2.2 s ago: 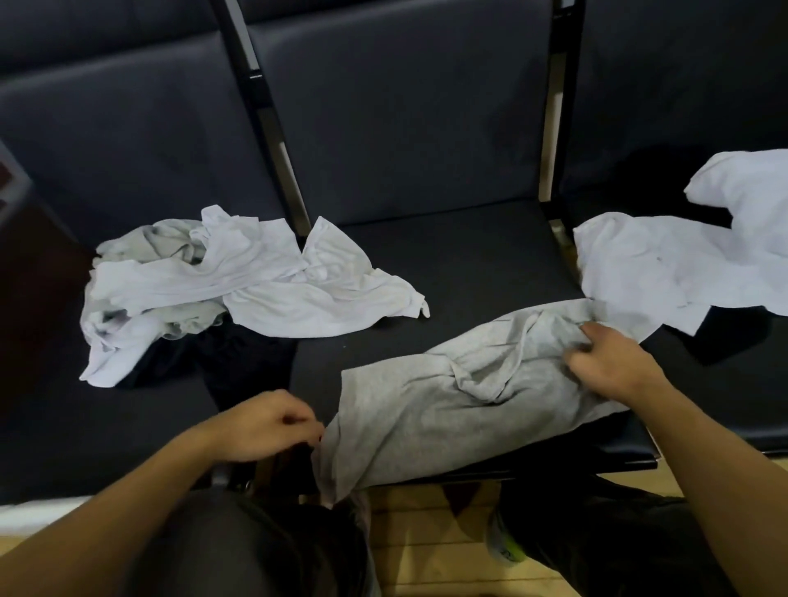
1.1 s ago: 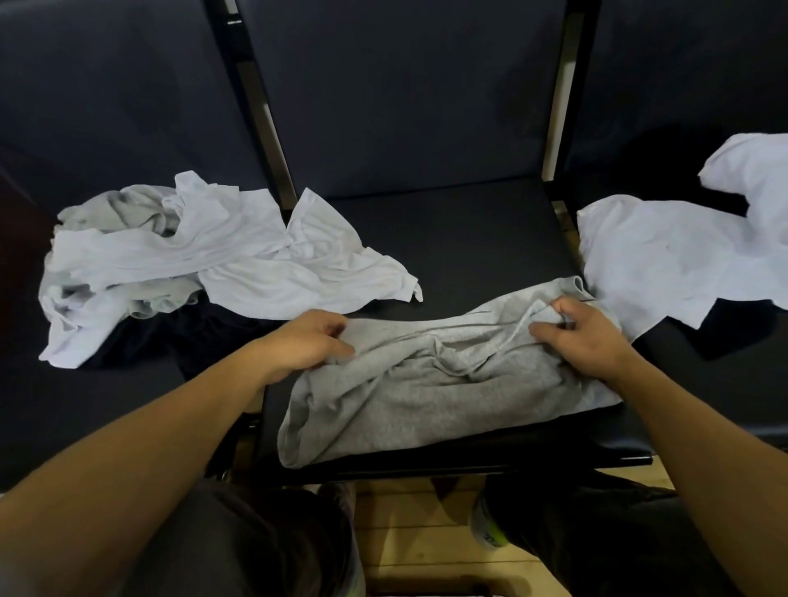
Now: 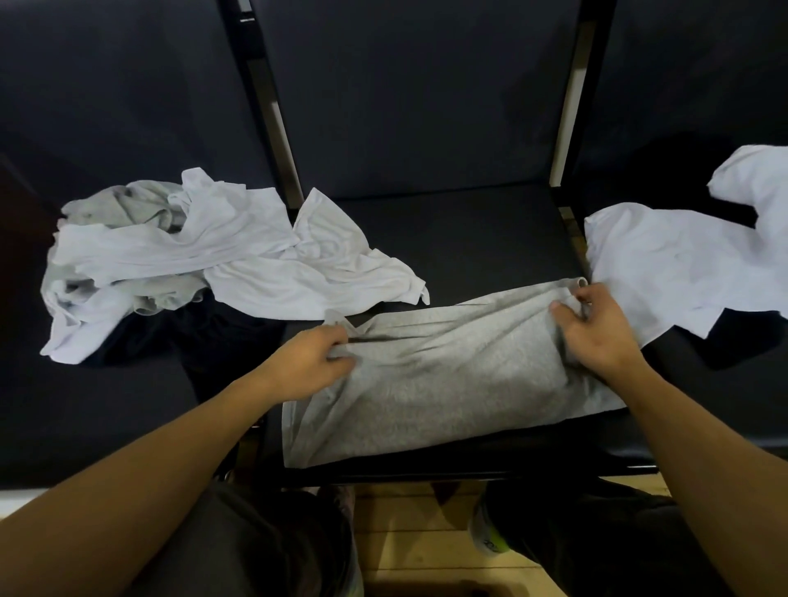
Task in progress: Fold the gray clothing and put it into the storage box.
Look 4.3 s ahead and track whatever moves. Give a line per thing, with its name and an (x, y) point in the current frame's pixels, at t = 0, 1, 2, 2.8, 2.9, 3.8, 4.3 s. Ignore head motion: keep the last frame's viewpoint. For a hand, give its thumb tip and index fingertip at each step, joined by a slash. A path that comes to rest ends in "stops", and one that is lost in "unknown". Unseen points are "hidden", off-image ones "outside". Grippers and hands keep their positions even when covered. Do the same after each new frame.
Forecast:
gray garment: (449, 375) (437, 347) (460, 344) (417, 340) (392, 337) (360, 351) (399, 371)
left hand: (353, 360)/(338, 363) (302, 329)/(310, 313) (438, 385)/(420, 324) (469, 408)/(427, 347) (471, 408)/(429, 344) (408, 452)/(393, 431) (367, 380)/(360, 321)
right hand: (553, 301)/(565, 300) (540, 296)/(556, 282) (557, 315)/(584, 277) (519, 303)/(527, 256) (462, 283)/(473, 231) (372, 361)/(400, 334) (416, 367)/(431, 308)

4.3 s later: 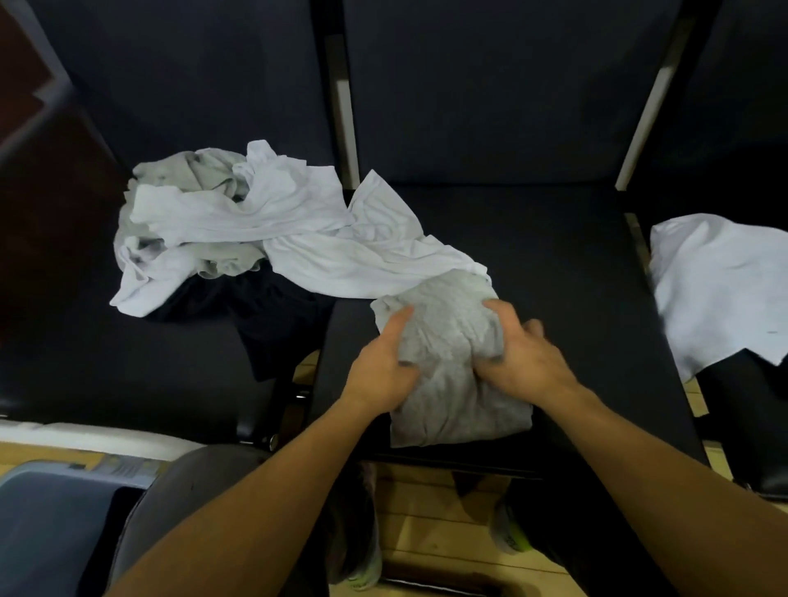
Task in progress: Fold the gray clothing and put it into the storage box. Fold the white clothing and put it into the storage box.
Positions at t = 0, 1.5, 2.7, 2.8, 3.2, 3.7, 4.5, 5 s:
gray garment: (451, 359) (123, 321) outside outside outside outside hidden hidden
white sleeveless top: (376, 252) (376, 252) (376, 252) (376, 252) (376, 252) (376, 252) (367, 241) (437, 211)
left hand: (415, 365)/(413, 306) (39, 367)/(28, 206) unknown
right hand: (466, 358)/(486, 301) (276, 317)/(258, 163) outside outside outside outside (351, 271)/(350, 246) (455, 178)/(462, 187)

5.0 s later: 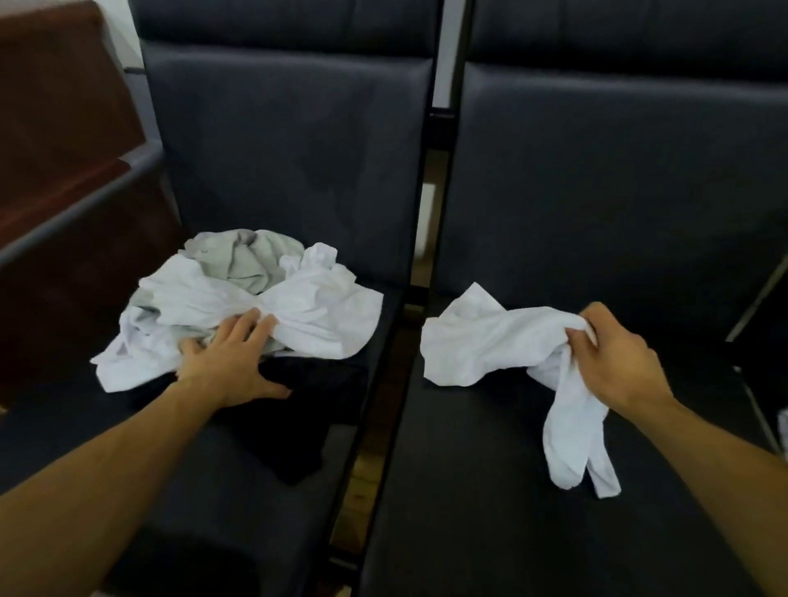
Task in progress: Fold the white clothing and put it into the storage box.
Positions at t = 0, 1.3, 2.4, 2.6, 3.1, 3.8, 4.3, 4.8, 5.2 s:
white sleeveless top: (542, 357) outside (786, 512) (744, 506) outside (752, 452) (740, 407) (631, 481) (619, 474)

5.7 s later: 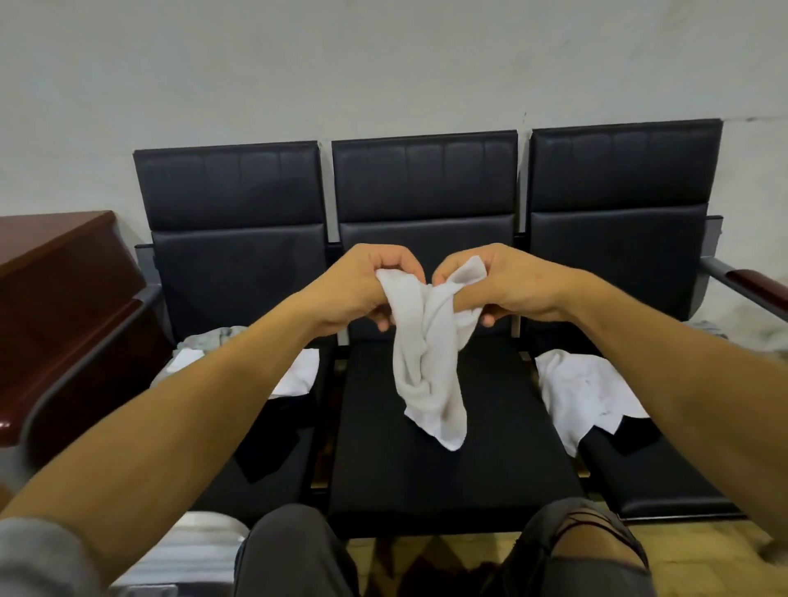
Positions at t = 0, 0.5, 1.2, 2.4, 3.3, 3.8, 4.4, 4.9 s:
white sleeveless top: (428, 354) (441, 346) (441, 435) (441, 439) (434, 441) (427, 437) stops
left hand: (411, 291)/(420, 291) (361, 237)/(365, 233) (344, 464)/(350, 454) (405, 371)/(409, 354) (388, 390)/(388, 365) (390, 394)/(386, 397) (399, 404)/(392, 400) (404, 400)/(403, 402)
right hand: (443, 304)/(435, 292) (521, 239)/(528, 236) (542, 494)/(533, 468) (465, 379)/(462, 377) (467, 375)/(457, 370) (424, 372)/(428, 369) (457, 395)/(463, 408) (459, 387)/(454, 394)

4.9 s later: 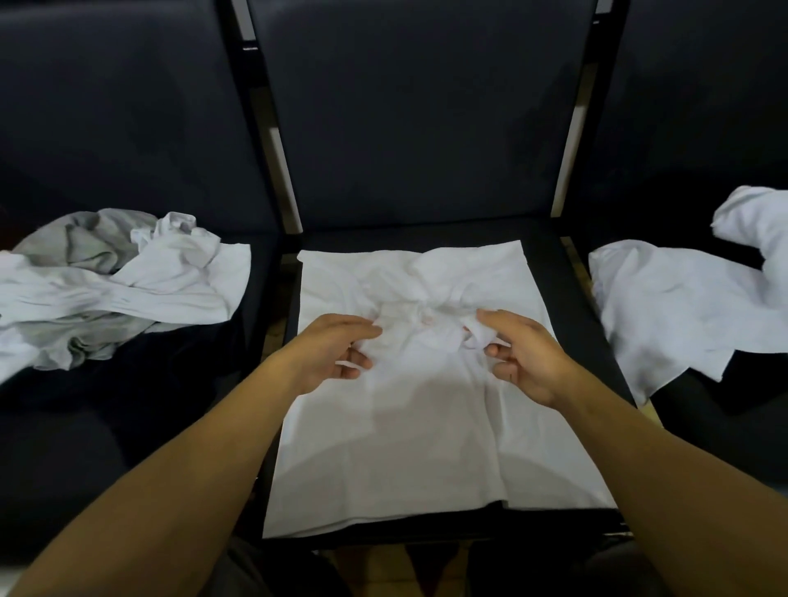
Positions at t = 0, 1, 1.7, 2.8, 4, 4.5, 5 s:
white sleeveless top: (425, 388) (421, 390) (428, 389) (434, 360) (434, 363) (450, 348) (447, 328)
left hand: (381, 334)/(381, 334) (359, 387)/(358, 391) (313, 432)/(293, 434) (422, 467)/(419, 403) (280, 406)/(300, 419) (313, 352)/(327, 352) (350, 256)/(352, 263)
right hand: (476, 314)/(465, 322) (490, 355)/(500, 372) (444, 473)/(436, 417) (484, 397)/(476, 364) (491, 338)/(489, 350) (582, 314)/(576, 317) (574, 276)/(570, 279)

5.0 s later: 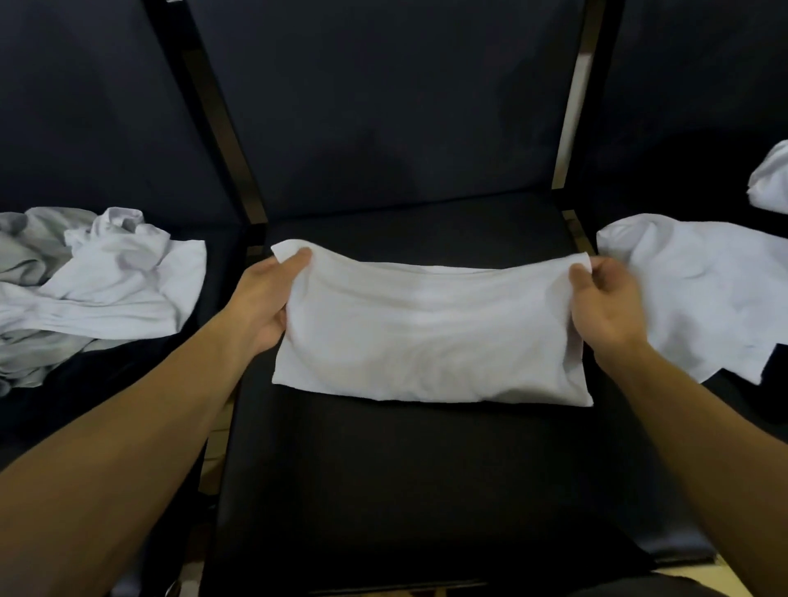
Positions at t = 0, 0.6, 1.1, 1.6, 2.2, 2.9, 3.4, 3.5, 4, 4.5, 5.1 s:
white sleeveless top: (431, 330) (436, 318) (443, 324) (440, 329) (402, 328) (359, 312) (372, 319) (385, 318) (399, 347) (388, 339) (84, 481)
left hand: (312, 251)/(316, 259) (329, 255)/(299, 238) (428, 369)/(406, 295) (449, 402)/(424, 324) (454, 422)/(413, 339) (453, 414)/(413, 352) (428, 453)/(407, 363) (408, 446)/(397, 378) (363, 347)/(314, 310) (337, 335)/(361, 296) outside
right hand: (579, 262)/(574, 265) (567, 265)/(585, 249) (512, 343)/(508, 304) (533, 354)/(572, 314) (502, 293)/(501, 285) (391, 335)/(366, 319) (382, 351)/(374, 323) (375, 356)/(381, 325) (437, 352)/(475, 314) (436, 351)/(427, 305) (215, 479)/(177, 368)

